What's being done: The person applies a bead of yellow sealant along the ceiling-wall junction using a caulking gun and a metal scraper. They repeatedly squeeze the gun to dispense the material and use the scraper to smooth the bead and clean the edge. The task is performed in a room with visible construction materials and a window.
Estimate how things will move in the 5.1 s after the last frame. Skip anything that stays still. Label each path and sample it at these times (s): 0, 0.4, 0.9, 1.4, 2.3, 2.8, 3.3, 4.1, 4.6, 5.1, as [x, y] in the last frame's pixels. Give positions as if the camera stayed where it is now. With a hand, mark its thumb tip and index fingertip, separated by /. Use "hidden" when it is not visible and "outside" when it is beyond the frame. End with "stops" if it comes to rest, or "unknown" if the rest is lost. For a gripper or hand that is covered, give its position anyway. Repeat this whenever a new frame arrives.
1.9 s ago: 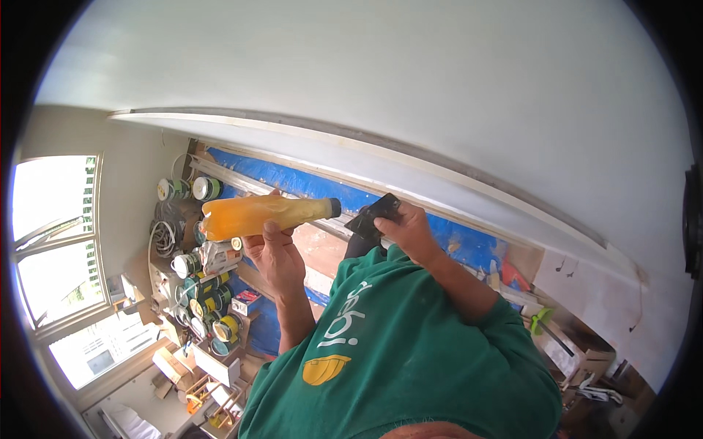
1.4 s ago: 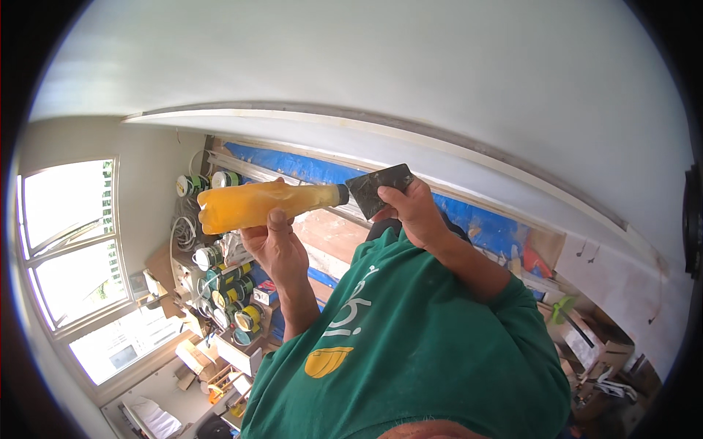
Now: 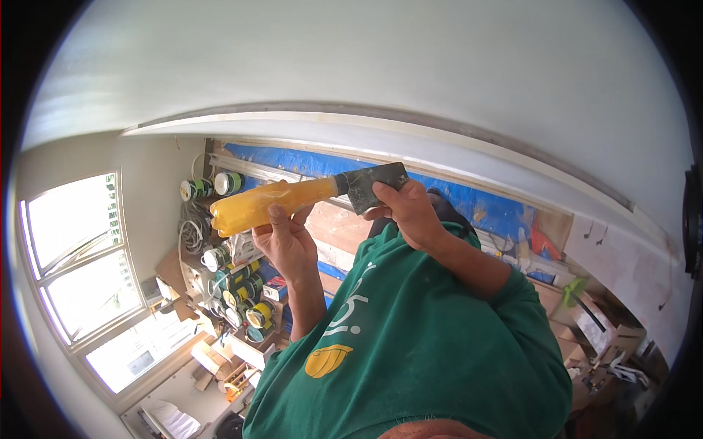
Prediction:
plastic bottle of yellow glue with black cap: [272, 203] [274, 204] [279, 205] [284, 197] [302, 194] [312, 194] [314, 192] [312, 186] [306, 185] [303, 185]
flat black scraper: [376, 185] [378, 186] [382, 183] [387, 178] [384, 178] [355, 159] [352, 109] [346, 110] [337, 110] [319, 106]
left hand: [273, 206]/[267, 191] [276, 207]/[270, 191] [283, 204]/[279, 191] [288, 197]/[281, 182] [311, 191]/[309, 183] [313, 193]/[316, 189] [297, 191]/[315, 188] [294, 182]/[315, 182] [290, 181]/[310, 181] [286, 182]/[306, 182]
right hand: [378, 184]/[368, 183] [380, 186]/[371, 183] [382, 185]/[374, 182] [388, 178]/[379, 177] [389, 185]/[383, 173] [361, 164]/[350, 150] [356, 110]/[357, 103] [353, 114]/[356, 109] [343, 112]/[346, 106] [320, 112]/[321, 105]

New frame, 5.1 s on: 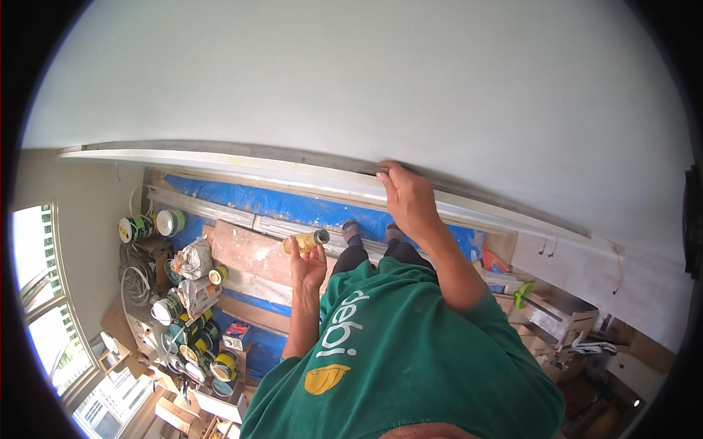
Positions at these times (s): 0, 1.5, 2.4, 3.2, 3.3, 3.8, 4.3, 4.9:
plastic bottle of yellow glue with black cap: [305, 241] [310, 235] [302, 237] [302, 232] [305, 230] [354, 273] [407, 294] [417, 287]
flat black scraper: [379, 169] [427, 180] [376, 168] [421, 181] [414, 176] [443, 238] [453, 249] [457, 252]
left hand: [288, 239]/[306, 237] [292, 231]/[312, 230] [285, 234]/[302, 233] [283, 231]/[302, 227] [286, 231]/[304, 225] [360, 284]/[339, 258] [427, 294]/[399, 278] [434, 285]/[409, 271]
right hand: [382, 176]/[382, 168] [430, 185]/[430, 177] [382, 175]/[383, 167] [424, 184]/[423, 177] [420, 183]/[419, 178] [446, 245]/[443, 235] [459, 248]/[448, 246] [460, 254]/[453, 252]

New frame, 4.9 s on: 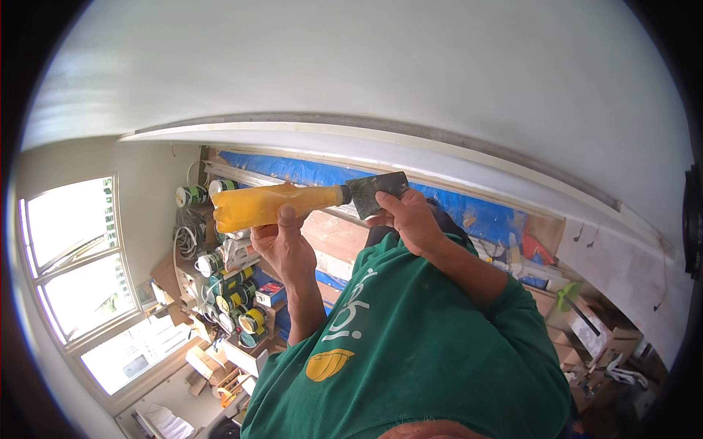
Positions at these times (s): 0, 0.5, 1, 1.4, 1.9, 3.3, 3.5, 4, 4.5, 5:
plastic bottle of yellow glue with black cap: [275, 204] [278, 210] [277, 209] [278, 211] [279, 212] [280, 205] [290, 205] [319, 201] [317, 198] [318, 191]
flat black scraper: [377, 192] [378, 194] [377, 194] [376, 196] [378, 198] [378, 193] [375, 192] [364, 179] [375, 125] [373, 127]
left hand: [286, 204]/[275, 191] [290, 209]/[278, 194] [280, 213]/[272, 197] [279, 214]/[272, 198] [283, 213]/[275, 199] [278, 206]/[281, 192] [282, 206]/[286, 197] [310, 202]/[319, 196] [298, 195]/[319, 194] [300, 187]/[321, 186]
right hand: [380, 194]/[372, 192] [380, 196]/[372, 191] [381, 195]/[371, 192] [381, 197]/[371, 193] [381, 198]/[371, 195] [380, 193]/[369, 189] [378, 199]/[370, 192] [369, 181]/[359, 170] [380, 127]/[382, 120] [379, 128]/[381, 122]

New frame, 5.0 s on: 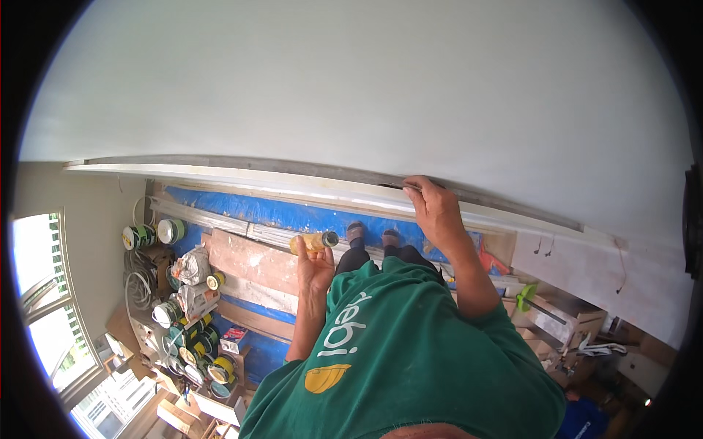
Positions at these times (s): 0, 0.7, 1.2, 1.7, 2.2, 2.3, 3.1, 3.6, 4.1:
plastic bottle of yellow glue with black cap: [313, 243] [314, 245] [309, 244] [307, 244] [305, 244] [304, 245] [298, 240] stops
flat black scraper: [402, 187] [403, 184] [386, 178] [367, 176] [343, 175] [354, 174] [337, 174] [343, 180] [343, 212]
left hand: [295, 239]/[313, 236] [296, 241]/[315, 239] [292, 241]/[311, 238] [288, 240]/[308, 238] [290, 240]/[303, 238] [287, 241]/[304, 238] [279, 238]/[299, 234] stops
right hand: [410, 188]/[410, 181] [404, 187]/[403, 179] [389, 183]/[386, 175] [373, 180]/[372, 173] [350, 178]/[350, 171] [357, 179]/[358, 171] [340, 179]/[342, 172] [360, 185]/[347, 170] [368, 211]/[348, 198]

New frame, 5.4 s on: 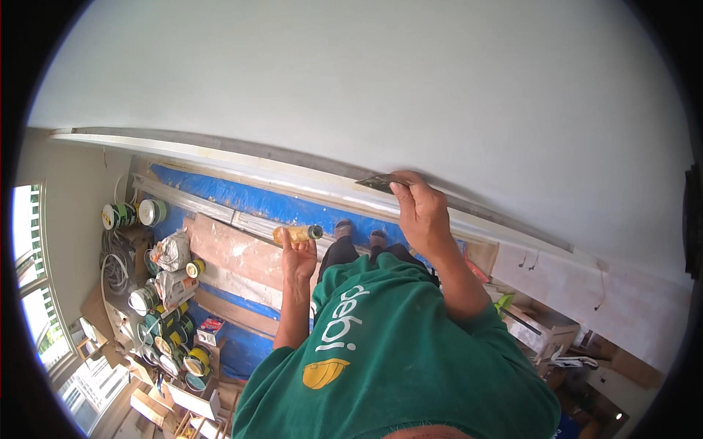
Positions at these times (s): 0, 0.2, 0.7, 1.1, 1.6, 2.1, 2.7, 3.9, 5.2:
plastic bottle of yellow glue with black cap: [298, 234] [297, 234] [295, 237] [300, 233] [296, 236] [299, 233] [330, 255] [408, 295] [409, 291]
flat black scraper: [383, 183] [381, 191] [381, 201] [396, 188] [415, 191] [410, 192] [422, 248] [441, 264] [451, 259]
left hand: [284, 231]/[298, 228] [281, 231]/[297, 227] [280, 233]/[297, 231] [282, 230]/[299, 227] [282, 232]/[297, 229] [283, 230]/[300, 226] [330, 260]/[324, 242] [427, 290]/[400, 276] [418, 290]/[402, 275]
right hand: [396, 189]/[393, 178] [401, 196]/[386, 181] [395, 210]/[377, 197] [401, 193]/[397, 185] [422, 192]/[420, 184] [418, 195]/[413, 188] [426, 252]/[421, 241] [444, 264]/[436, 259] [454, 260]/[447, 256]

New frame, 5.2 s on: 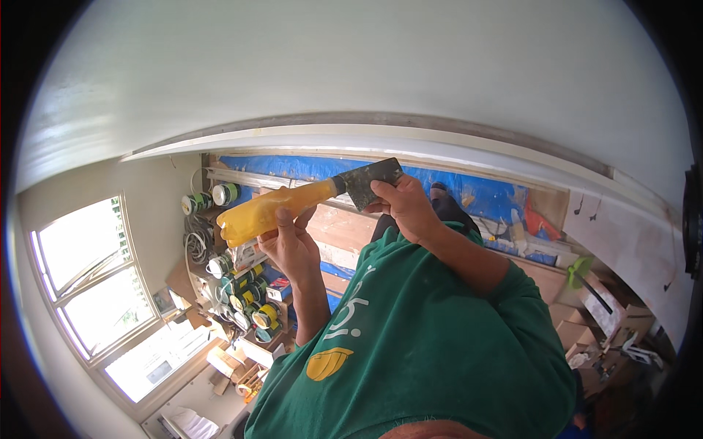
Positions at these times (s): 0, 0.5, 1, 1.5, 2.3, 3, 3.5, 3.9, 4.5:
plastic bottle of yellow glue with black cap: [276, 210] [279, 209] [279, 211] [283, 207] [313, 204] [314, 198] [313, 192] stops
flat black scraper: [371, 182] [372, 183] [373, 184] [375, 184] [325, 176] [339, 121] [339, 120] [325, 120] [310, 126]
left hand: [281, 208]/[271, 195] [281, 208]/[273, 198] [281, 209]/[274, 197] [286, 207]/[281, 195] [304, 204]/[314, 197] [301, 196]/[317, 190] [299, 190]/[317, 185] stops
right hand: [374, 183]/[367, 180] [375, 185]/[369, 181] [375, 186]/[368, 182] [377, 184]/[368, 180] [335, 174]/[319, 168] [343, 120]/[343, 114] [344, 124]/[342, 115] [329, 121]/[327, 113] [314, 126]/[311, 121]

